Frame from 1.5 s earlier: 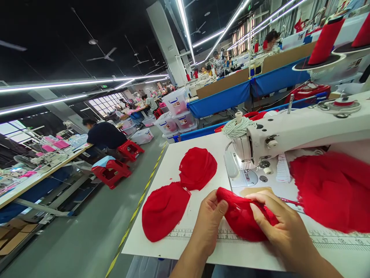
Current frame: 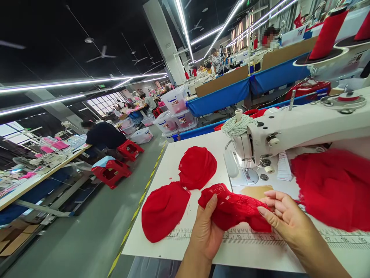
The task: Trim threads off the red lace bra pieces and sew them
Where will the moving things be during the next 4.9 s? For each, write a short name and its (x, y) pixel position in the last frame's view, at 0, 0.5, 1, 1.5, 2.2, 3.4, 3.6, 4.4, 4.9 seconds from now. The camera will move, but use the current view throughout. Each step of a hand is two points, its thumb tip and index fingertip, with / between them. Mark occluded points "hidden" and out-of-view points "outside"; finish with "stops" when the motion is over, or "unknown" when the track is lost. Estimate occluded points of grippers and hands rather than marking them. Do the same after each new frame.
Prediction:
red lace bra cup piece: (235, 209) (239, 214) (244, 219) (241, 214) (245, 219) stops
left hand: (217, 193)/(216, 189) (238, 203)/(235, 196) (234, 202)/(229, 200) (221, 191)/(220, 189) (237, 200)/(236, 199) (228, 196)/(226, 192) stops
right hand: (261, 202)/(264, 197) (249, 207)/(245, 208) (260, 208)/(256, 216) (275, 203)/(271, 203) (257, 206)/(256, 215) (257, 204)/(253, 210) (254, 207)/(245, 194) (255, 207)/(253, 212) (255, 204)/(247, 205)

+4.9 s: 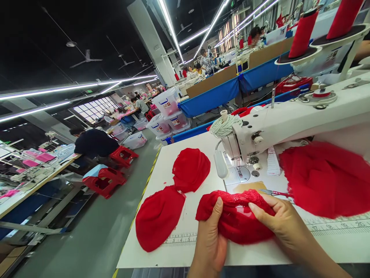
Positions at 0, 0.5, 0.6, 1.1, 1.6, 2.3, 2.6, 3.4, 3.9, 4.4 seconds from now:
red lace bra cup piece: (236, 217) (236, 217) (236, 217) (240, 217) (247, 235) (222, 210) (228, 210) (230, 216) stops
left hand: (222, 198)/(219, 195) (224, 199)/(219, 193) (224, 199)/(219, 194) (219, 204)/(217, 193) outside/(234, 243) (216, 197)/(217, 192) (217, 194)/(219, 192) (221, 200)/(222, 195) stops
right hand: (245, 203)/(239, 204) (245, 204)/(237, 199) (247, 203)/(238, 200) (256, 198)/(248, 191) (255, 193)/(248, 186) (265, 214)/(259, 222) (249, 217)/(242, 218) (244, 223)/(239, 213) unknown

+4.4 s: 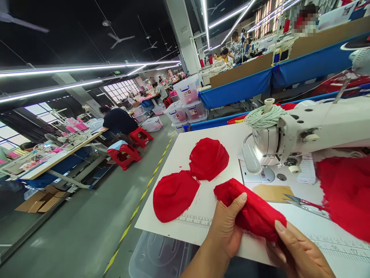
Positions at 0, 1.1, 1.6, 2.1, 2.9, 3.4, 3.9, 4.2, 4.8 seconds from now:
red lace bra cup piece: (251, 210) (250, 207) (257, 216) (257, 238) (268, 248) (266, 247) (265, 244) (265, 244) (272, 234)
left hand: (247, 193)/(244, 188) (245, 192)/(242, 187) (232, 186)/(235, 185) (260, 236)/(262, 221) (269, 242)/(270, 238) (274, 230)/(275, 231) (277, 229)/(273, 235) (277, 226)/(268, 234) (285, 246)/(266, 248)
right hand: (274, 224)/(262, 218) (274, 221)/(264, 208) unknown

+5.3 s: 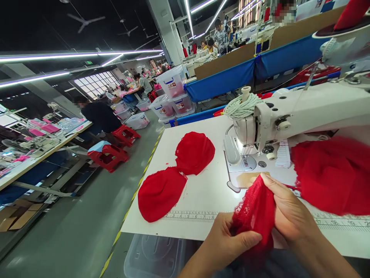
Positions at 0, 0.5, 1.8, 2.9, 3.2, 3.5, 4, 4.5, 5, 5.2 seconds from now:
red lace bra cup piece: (255, 219) (255, 218) (257, 214) (249, 209) (253, 209) (252, 207) (252, 206) (250, 202) (248, 199) (252, 202)
left hand: (264, 237)/(251, 243) (272, 245)/(263, 232) (275, 243)/(261, 239) (267, 226)/(262, 209) (263, 218)/(261, 223) (269, 220)/(258, 223) (266, 216)/(258, 217) (264, 212)/(255, 218) (264, 213)/(252, 216) (269, 221)/(251, 227)
right hand: (256, 174)/(257, 178) (255, 175)/(254, 177) (254, 168)/(258, 175) (253, 188)/(263, 207) (256, 183)/(256, 192) (256, 181)/(251, 179) (258, 181)/(269, 197) (257, 180)/(267, 197) (257, 178)/(262, 192) (257, 174)/(258, 183)

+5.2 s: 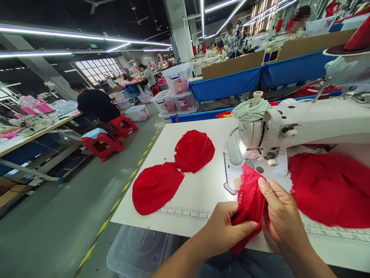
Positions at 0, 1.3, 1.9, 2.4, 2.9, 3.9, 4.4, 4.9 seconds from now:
red lace bra cup piece: (249, 205) (258, 215) (249, 205) (249, 214) (252, 210) (255, 203) (250, 207) (249, 207)
left hand: (266, 225)/(246, 229) (286, 261)/(283, 268) (266, 221)/(261, 225) (266, 222)/(261, 217) (265, 229)/(261, 225) (262, 231)/(257, 242) (269, 253)/(259, 267) (266, 255)/(252, 271)
right hand: (257, 178)/(257, 188) (251, 172)/(249, 178) (256, 177)/(256, 189) (250, 194)/(245, 204) (254, 185)/(257, 198) (261, 173)/(260, 173) (255, 176)/(254, 179) (250, 172)/(249, 175)

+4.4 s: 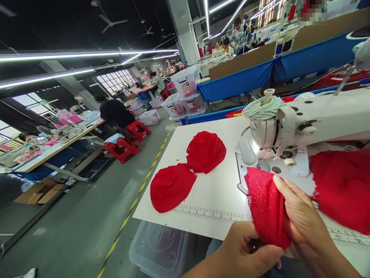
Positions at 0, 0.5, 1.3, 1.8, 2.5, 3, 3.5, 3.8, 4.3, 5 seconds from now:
red lace bra cup piece: (267, 207) (265, 206) (265, 194) (265, 190) (266, 191) (266, 190) (261, 186) (260, 185) (260, 187) (252, 208)
left hand: (289, 253)/(278, 267) (285, 255)/(271, 271) (257, 209)/(251, 232) (257, 201)/(255, 214) (256, 193)/(256, 210) (255, 194)/(253, 211) (259, 195)/(260, 209) (256, 195)/(258, 209) (256, 194)/(253, 206) (247, 196)/(257, 194)
right hand: (270, 175)/(270, 178) (265, 171)/(264, 174) (272, 169)/(270, 171) (278, 170)/(279, 174) (279, 171)/(277, 172) (278, 172)/(275, 176) (263, 202)/(260, 198) (262, 202)/(260, 197) (262, 199)/(263, 206) (280, 193)/(270, 196)

